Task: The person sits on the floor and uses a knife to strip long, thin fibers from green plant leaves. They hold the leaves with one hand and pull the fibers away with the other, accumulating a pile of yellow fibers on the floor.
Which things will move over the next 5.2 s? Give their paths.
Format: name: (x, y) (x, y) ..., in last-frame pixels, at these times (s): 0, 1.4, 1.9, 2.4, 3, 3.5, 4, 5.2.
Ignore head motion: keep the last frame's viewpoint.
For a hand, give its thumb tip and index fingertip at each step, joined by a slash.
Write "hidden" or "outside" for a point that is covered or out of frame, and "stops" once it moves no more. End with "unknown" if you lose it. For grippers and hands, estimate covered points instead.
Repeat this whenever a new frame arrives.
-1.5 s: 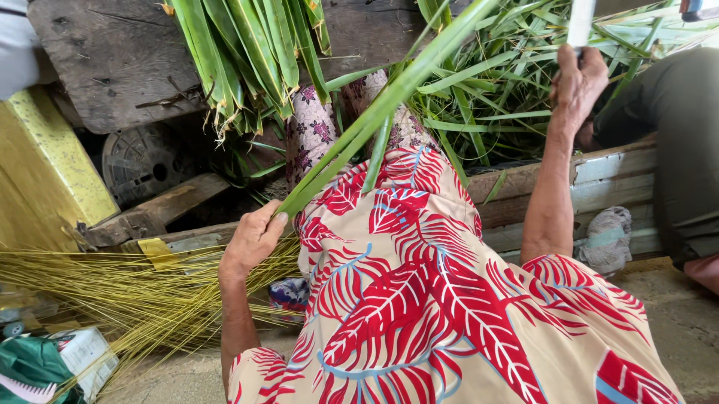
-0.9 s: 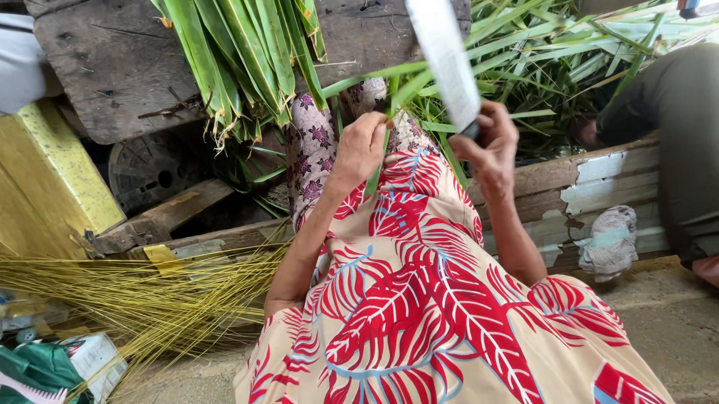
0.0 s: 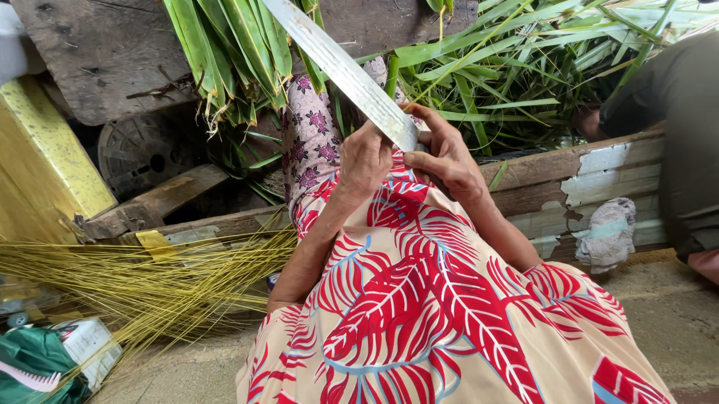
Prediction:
long steel knife with dark handle: (365, 90) (436, 62) (494, 43) (549, 42) (577, 24) (354, 110) (387, 82) (464, 40)
palm leaf with thin yellow midrib: (427, 84) (432, 84) (415, 101) (405, 106) (385, 66) (434, 61) (432, 59) (392, 122)
left hand: (390, 127)/(393, 134) (349, 176)/(353, 165) (307, 202)/(315, 203) (275, 215)/(283, 220) (318, 179)/(327, 182) (388, 141)/(396, 154) (378, 154)/(384, 161) (301, 222)/(301, 230)
right hand: (402, 157)/(403, 107) (439, 101)/(446, 66) (487, 53)/(496, 22) (551, 1)/outside (593, 24)/(592, 5) (399, 171)/(392, 124) (405, 136)/(402, 104) (461, 52)/(457, 24)

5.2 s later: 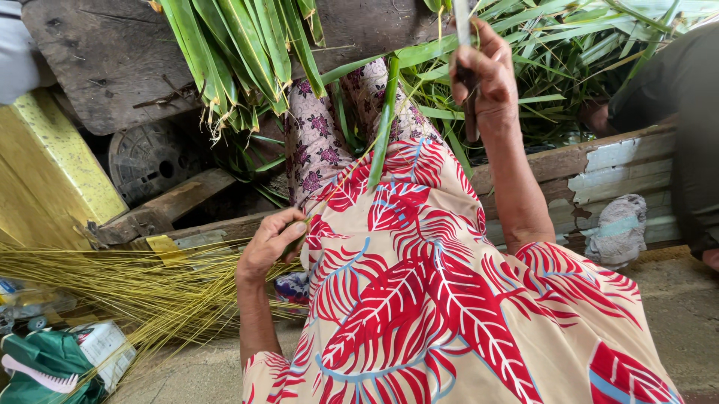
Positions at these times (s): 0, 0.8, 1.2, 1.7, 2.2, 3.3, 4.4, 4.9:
long steel knife with dark handle: (464, 39) (423, 66) (377, 85) (401, 73) (471, 46) (371, 81) (383, 75) (388, 78)
palm leaf with thin yellow midrib: (393, 123) (401, 111) (436, 58) (428, 71) (410, 98) (217, 169) (230, 129) (379, 100)
left hand: (306, 225)/(306, 233) (326, 213)/(332, 210) (390, 122)/(397, 128) (372, 150)/(381, 156) (334, 188)/(342, 196) (243, 145)/(239, 141) (366, 87)/(353, 64) (360, 104)/(368, 95)
right hand: (461, 51)/(457, 23) (425, 99)/(424, 70) (396, 139)/(395, 104) (416, 122)/(409, 92) (463, 59)/(460, 29) (396, 137)/(400, 104) (401, 124)/(404, 94) (406, 124)/(410, 98)

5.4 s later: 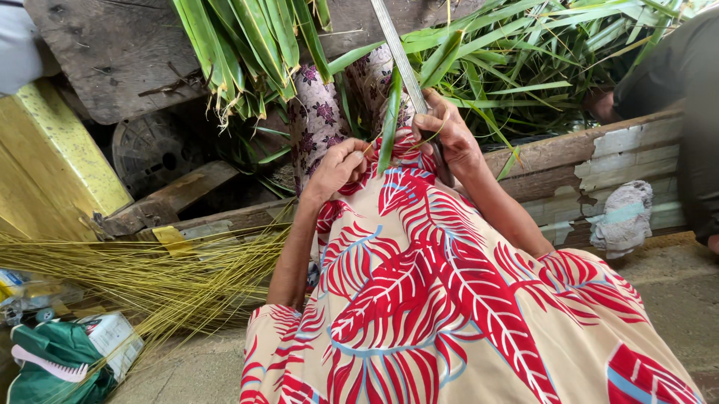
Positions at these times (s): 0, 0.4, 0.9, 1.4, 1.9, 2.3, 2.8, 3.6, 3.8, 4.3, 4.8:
long steel knife with dark handle: (407, 73) (381, 78) (444, 67) (393, 78) (447, 66) (359, 98) (420, 69) (406, 62) (405, 61) (403, 59) (398, 49)
palm leaf with thin yellow midrib: (410, 143) (426, 127) (405, 98) (405, 122) (398, 100) (400, 101) (384, 124) (216, 271) (213, 268) hidden hidden
left hand: (363, 154)/(374, 150) (386, 128)/(392, 132) (376, 136)/(383, 142) (384, 142)/(390, 152) (365, 144)/(368, 147) (372, 142)/(378, 139) (347, 166)/(351, 172) (242, 262)/(246, 258) (247, 262)/(252, 258) (276, 162)/(270, 147) (283, 48)/(275, 14)
right hand: (414, 119)/(411, 92) (403, 133)/(405, 108) (447, 117)/(447, 78) (420, 134)/(416, 106) (447, 121)/(447, 86) (391, 153)/(383, 121) (418, 92)/(410, 65) (401, 90)/(407, 68) (401, 90)/(406, 69) (399, 89)/(404, 72) (397, 89)/(402, 79)

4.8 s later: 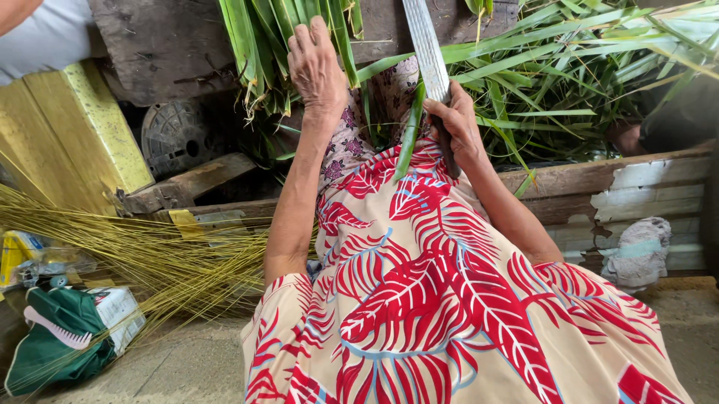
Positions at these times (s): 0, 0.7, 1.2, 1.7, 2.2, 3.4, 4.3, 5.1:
long steel knife with dark handle: (430, 62) (425, 56) (425, 51) (423, 48) (422, 44) (421, 50) (444, 44) (380, 69)
narrow dark green palm leaf: hidden outside outside (375, 6) stops
broad green palm leaf: hidden hidden hidden hidden outside outside outside (464, 28)
left hand: (317, 51)/(314, 17) (317, 30)/(307, 17) (369, 25)/(373, 32) outside outside outside (322, 29)/(330, 28) (411, 100)/(418, 121)
right hand: (425, 100)/(430, 91) (423, 98)/(427, 90) (421, 97)/(427, 91) (420, 97)/(426, 91) (421, 98)/(433, 89) (426, 95)/(434, 78) (436, 104)/(443, 80) (418, 150)/(428, 88)

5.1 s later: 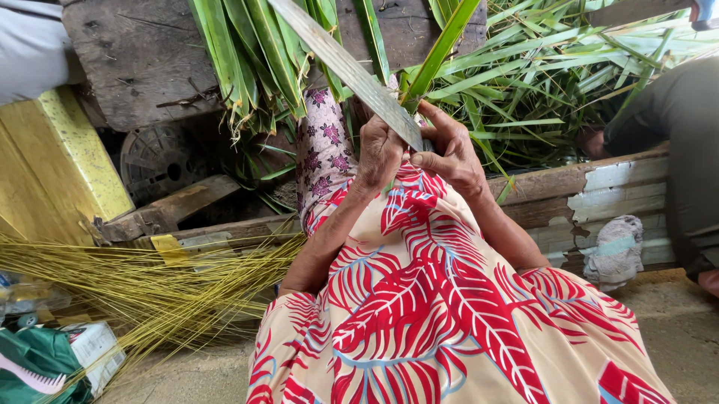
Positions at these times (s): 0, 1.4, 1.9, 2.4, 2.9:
long steel knife with dark handle: (365, 88) (468, 32) (426, 30) (433, 33) (472, 25)
broad green palm leaf: (443, 47) (474, 54) (442, 59) (433, 69) (437, 82)
left hand: (397, 115)/(404, 136) (392, 157)/(395, 169) (409, 108)/(410, 109) (382, 135)/(381, 125) (349, 156)/(344, 169)
right hand: (406, 163)/(412, 103) (458, 72)/(460, 39) (428, 82)/(444, 40) (428, 79)/(450, 39) (455, 72)/(478, 31)

